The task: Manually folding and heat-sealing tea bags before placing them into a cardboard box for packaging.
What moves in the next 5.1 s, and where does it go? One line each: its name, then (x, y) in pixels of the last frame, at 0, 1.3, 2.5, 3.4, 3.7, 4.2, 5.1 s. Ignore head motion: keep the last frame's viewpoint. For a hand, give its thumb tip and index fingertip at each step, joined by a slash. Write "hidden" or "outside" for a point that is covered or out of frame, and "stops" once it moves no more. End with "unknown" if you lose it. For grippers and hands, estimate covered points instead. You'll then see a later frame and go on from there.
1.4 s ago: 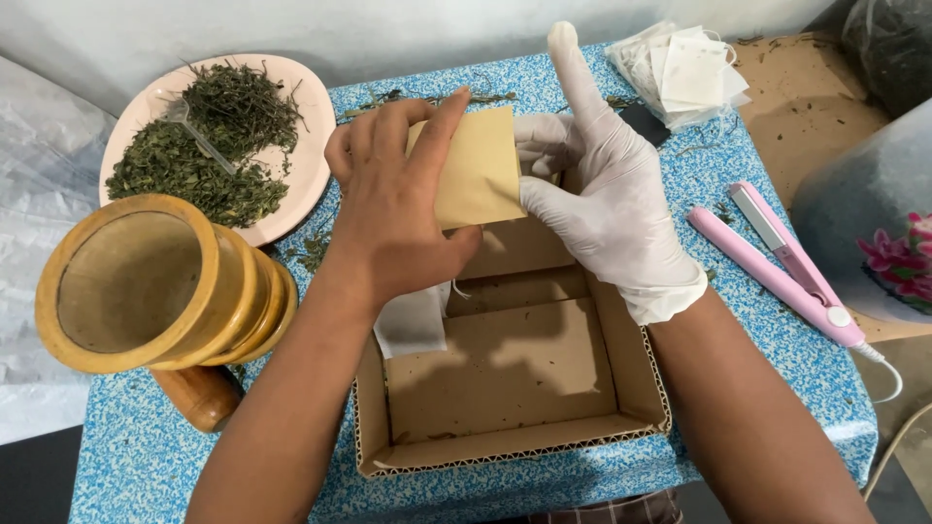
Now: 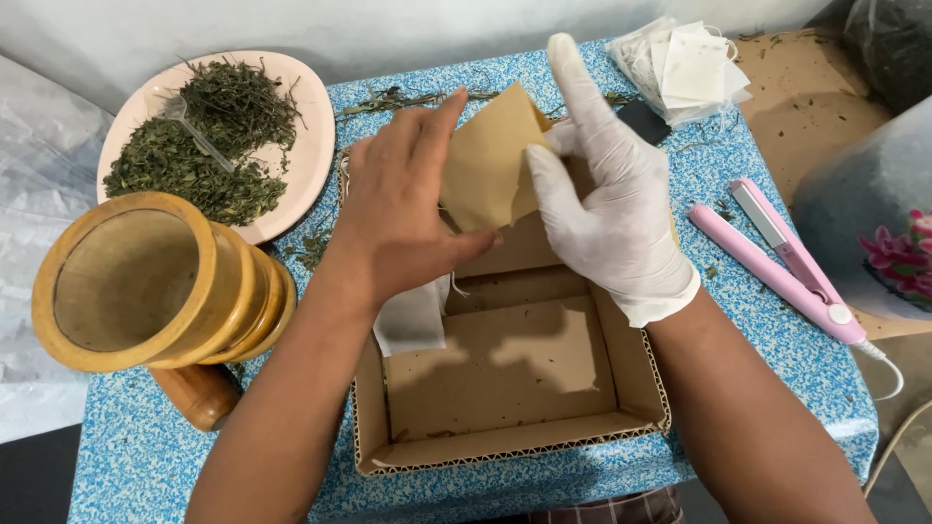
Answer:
brown kraft paper pouch: (488, 164) (481, 187) (480, 192) (478, 192) (483, 199) (486, 198) (493, 201)
left hand: (502, 240)/(463, 97) (496, 249)/(479, 109) (513, 261)/(480, 108) (490, 243)/(491, 127) (500, 256)/(495, 143) (500, 256)/(496, 143) (501, 247)/(501, 162)
right hand: (535, 152)/(569, 44) (503, 190)/(504, 95) (496, 188)/(502, 102) (505, 178)/(552, 53) (520, 173)/(527, 79) (529, 171)/(523, 83) (540, 180)/(518, 169)

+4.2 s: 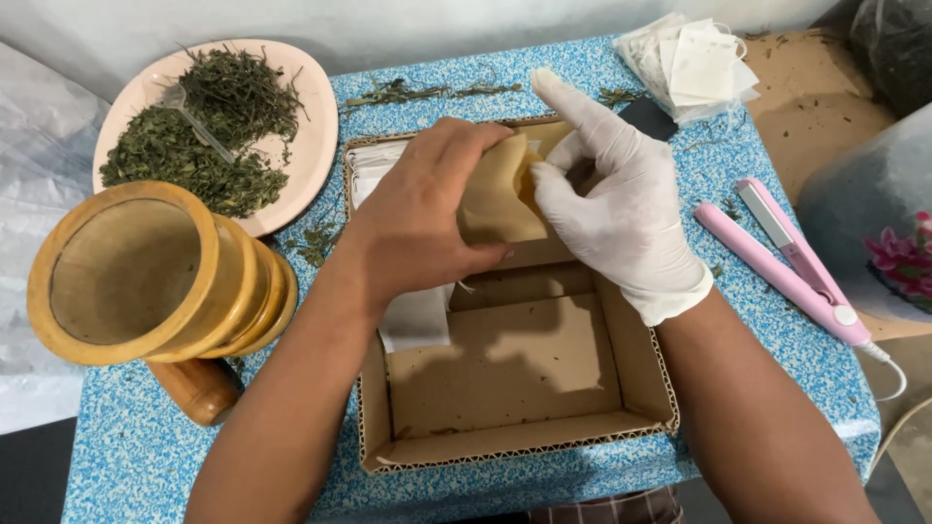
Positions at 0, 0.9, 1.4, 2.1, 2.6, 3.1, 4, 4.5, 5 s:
brown kraft paper pouch: (498, 194) (504, 196) (508, 187) (514, 190) (515, 192) (515, 196) (517, 208) (516, 201) (502, 195)
left hand: (511, 252)/(509, 137) (511, 243)/(514, 157) (499, 256)/(501, 133) (501, 252)/(506, 140) (499, 251)/(507, 141) (504, 249)/(510, 136) (506, 258)/(525, 122) (516, 254)/(524, 124) (511, 249)/(515, 139)
right hand: (542, 167)/(540, 76) (552, 176)/(531, 165) (560, 167)/(532, 153) (530, 185)/(519, 169) (531, 182)/(514, 182) (522, 203)/(505, 166) (505, 227)/(483, 171) (516, 216)/(493, 160) (545, 189)/(500, 148)

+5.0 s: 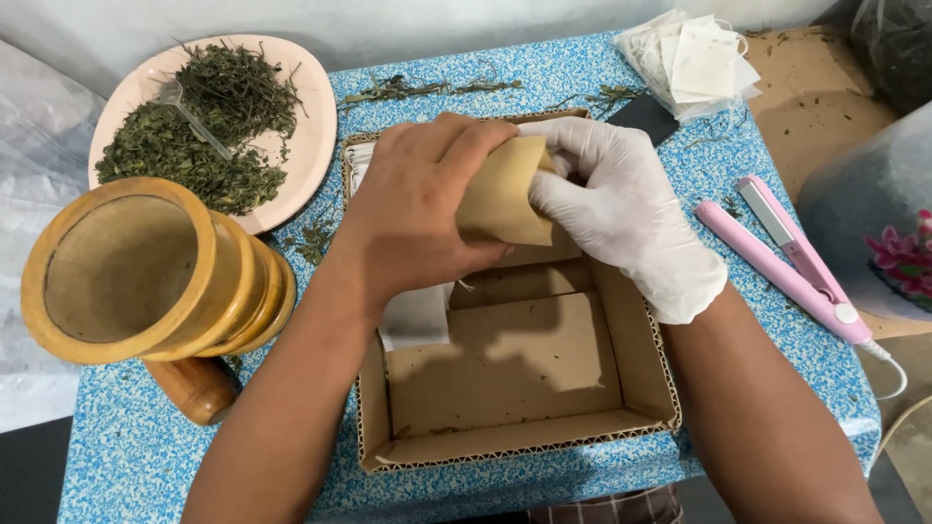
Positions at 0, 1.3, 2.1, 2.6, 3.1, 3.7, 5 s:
brown kraft paper pouch: (501, 194) (501, 191) (515, 181) (521, 183) (523, 187) stops
left hand: (510, 248)/(514, 137) (515, 249)/(505, 144) (513, 248)/(505, 128) (504, 251)/(509, 134) (489, 241)/(502, 133) (484, 240)/(501, 139) (516, 249)/(514, 124)
right hand: (544, 188)/(499, 146) (547, 166)/(523, 155) (540, 182)/(530, 165) (534, 187)/(541, 175) (536, 195)/(521, 168) (544, 188)/(542, 169) (553, 190)/(534, 179)

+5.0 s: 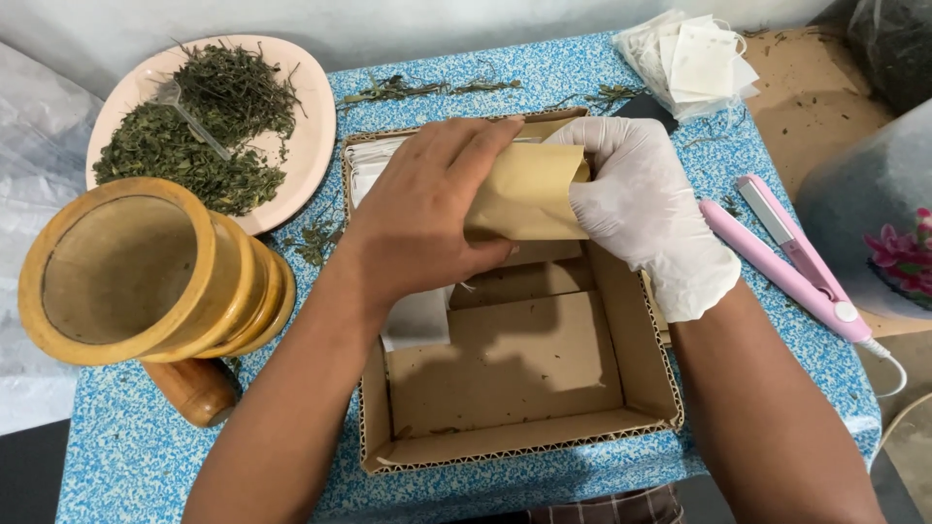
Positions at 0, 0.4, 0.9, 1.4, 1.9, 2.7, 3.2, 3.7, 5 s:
brown kraft paper pouch: (524, 191) (522, 192) (517, 189) (504, 179) (499, 168) (495, 182) (488, 174) stops
left hand: (518, 248)/(517, 123) (531, 259)/(526, 120) (519, 252)/(520, 113) (519, 240)/(502, 105) (521, 239)/(492, 105) (519, 246)/(494, 117) (528, 230)/(495, 115) (517, 233)/(501, 121) (511, 236)/(502, 127)
right hand: (555, 189)/(537, 178) (543, 193)/(532, 188) (551, 187)/(552, 198) (545, 159)/(574, 66) (510, 187)/(531, 78) (497, 199)/(508, 103) (511, 212)/(510, 105) (507, 206)/(519, 93) (501, 199)/(529, 78)

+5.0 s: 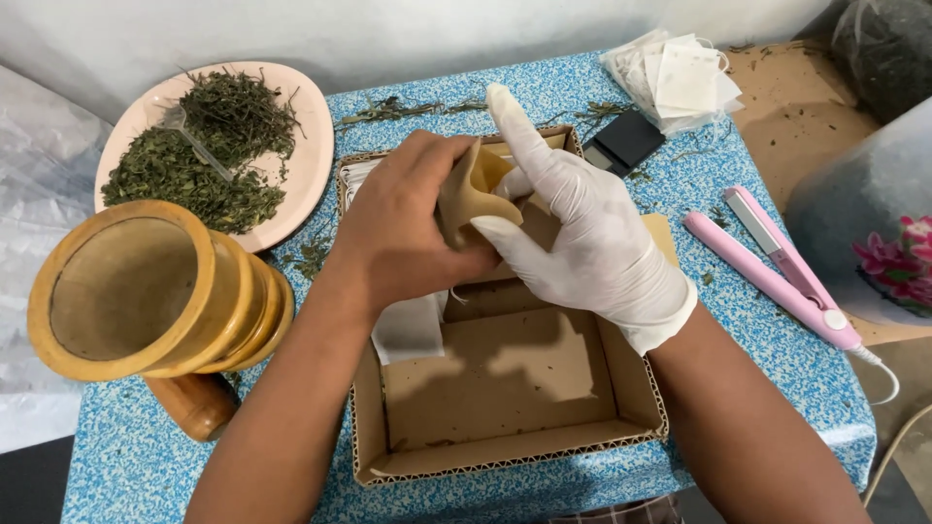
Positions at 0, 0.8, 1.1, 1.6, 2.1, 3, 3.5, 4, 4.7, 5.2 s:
brown kraft paper pouch: (473, 196) (482, 202) (483, 199) (494, 201) (501, 201) (498, 187) (495, 185) (489, 190) (478, 185) (472, 195)
left hand: (498, 250)/(488, 147) (523, 254)/(495, 149) (506, 249)/(489, 134) (502, 245)/(494, 140) (505, 250)/(496, 150) (509, 252)/(492, 134) (490, 241)/(487, 135) (487, 250)/(485, 136) (491, 236)/(473, 131) (512, 243)/(481, 144)
right hand: (487, 215)/(507, 103) (511, 189)/(492, 135) (522, 188)/(513, 178) (538, 203)/(540, 217) (524, 191)/(522, 184) (506, 198)/(546, 73) (509, 208)/(541, 74) (508, 204)/(529, 82) (500, 217)/(534, 78) (475, 225)/(482, 129)

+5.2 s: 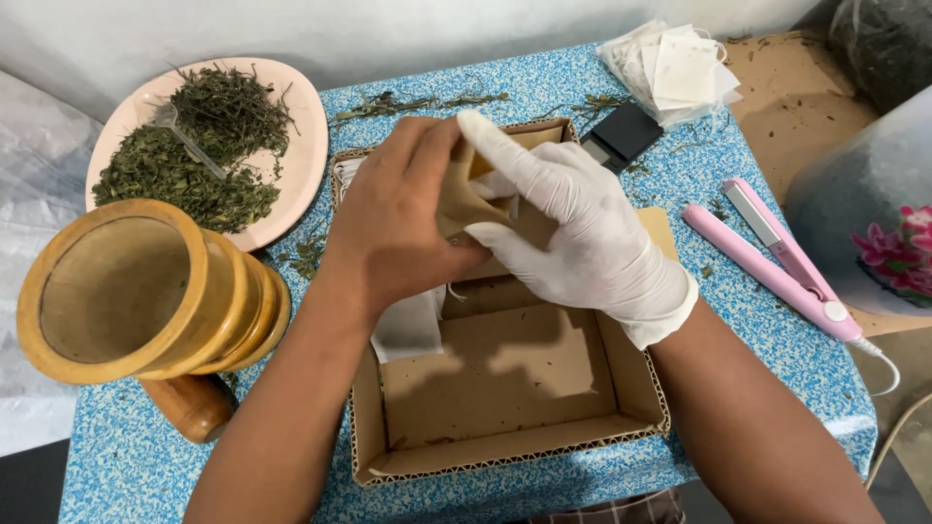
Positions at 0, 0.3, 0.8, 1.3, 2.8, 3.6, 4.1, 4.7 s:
brown kraft paper pouch: (467, 189) (465, 185) (470, 192) (468, 211) (457, 180) (451, 185) (456, 181) (460, 183)
white filled tea bag: hidden hidden hidden (483, 175) (483, 175) (471, 179) (436, 119) (435, 88)
left hand: (508, 238)/(475, 138) (487, 230)/(463, 122) (502, 229)/(475, 152) (492, 234)/(495, 182) (502, 223)/(447, 154) (490, 227)/(441, 160) (499, 224)/(444, 156) (506, 225)/(448, 166)
right hand: (470, 220)/(476, 122) (484, 210)/(490, 119) (485, 201)/(486, 118) (480, 202)/(486, 109) (502, 159)/(524, 163) (536, 119)/(526, 112) (522, 135)/(520, 134) (524, 138)/(516, 91)

